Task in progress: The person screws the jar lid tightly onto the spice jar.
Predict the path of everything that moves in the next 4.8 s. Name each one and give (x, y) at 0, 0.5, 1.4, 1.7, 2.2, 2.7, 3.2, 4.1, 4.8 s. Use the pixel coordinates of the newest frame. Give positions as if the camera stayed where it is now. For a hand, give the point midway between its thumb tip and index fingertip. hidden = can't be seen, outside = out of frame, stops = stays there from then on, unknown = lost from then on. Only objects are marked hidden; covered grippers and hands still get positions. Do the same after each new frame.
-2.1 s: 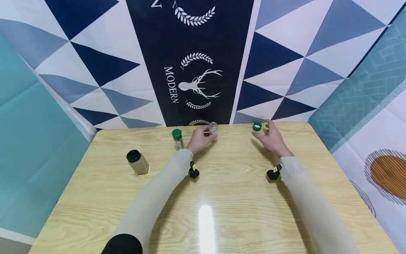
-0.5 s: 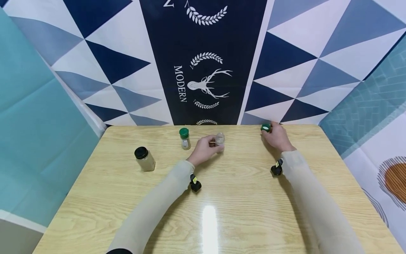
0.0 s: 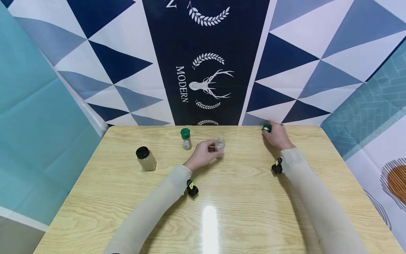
clear glass spice jar with white label: (219, 147) (218, 150) (212, 157) (210, 160) (207, 164) (205, 167) (202, 170) (202, 172) (203, 175)
green jar lid: (267, 128) (265, 131) (262, 144) (261, 147) (257, 153) (254, 158) (249, 160) (244, 164) (243, 164)
left hand: (229, 148) (227, 152) (222, 159) (221, 160) (218, 165) (215, 168) (213, 171) (212, 173) (212, 177)
right hand: (273, 126) (271, 129) (268, 142) (267, 146) (263, 153) (261, 157) (256, 159) (251, 164) (251, 164)

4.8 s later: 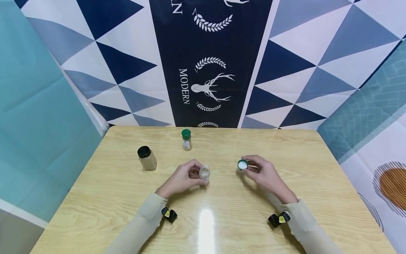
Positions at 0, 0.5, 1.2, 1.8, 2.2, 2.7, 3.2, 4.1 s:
clear glass spice jar with white label: (204, 175) (204, 175) (206, 176) (207, 177) (207, 177) (208, 178) stops
green jar lid: (242, 164) (242, 163) (240, 164) (239, 165) (239, 166) (238, 168) (237, 170) (234, 172)
left hand: (212, 177) (213, 176) (215, 176) (216, 177) (217, 177) (217, 178) (219, 179) (220, 181)
right hand: (249, 165) (249, 163) (247, 164) (245, 166) (245, 166) (244, 168) (242, 170) (240, 172)

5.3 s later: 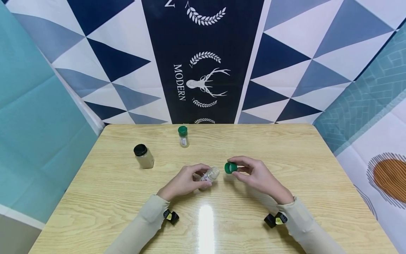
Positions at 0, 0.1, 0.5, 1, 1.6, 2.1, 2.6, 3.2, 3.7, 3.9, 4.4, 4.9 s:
green jar lid: (231, 168) (231, 168) (230, 168) (229, 169) (226, 171) (225, 172) (225, 172) (222, 173) stops
right hand: (237, 168) (237, 168) (236, 168) (235, 169) (233, 172) (232, 172) (231, 172) (230, 173) stops

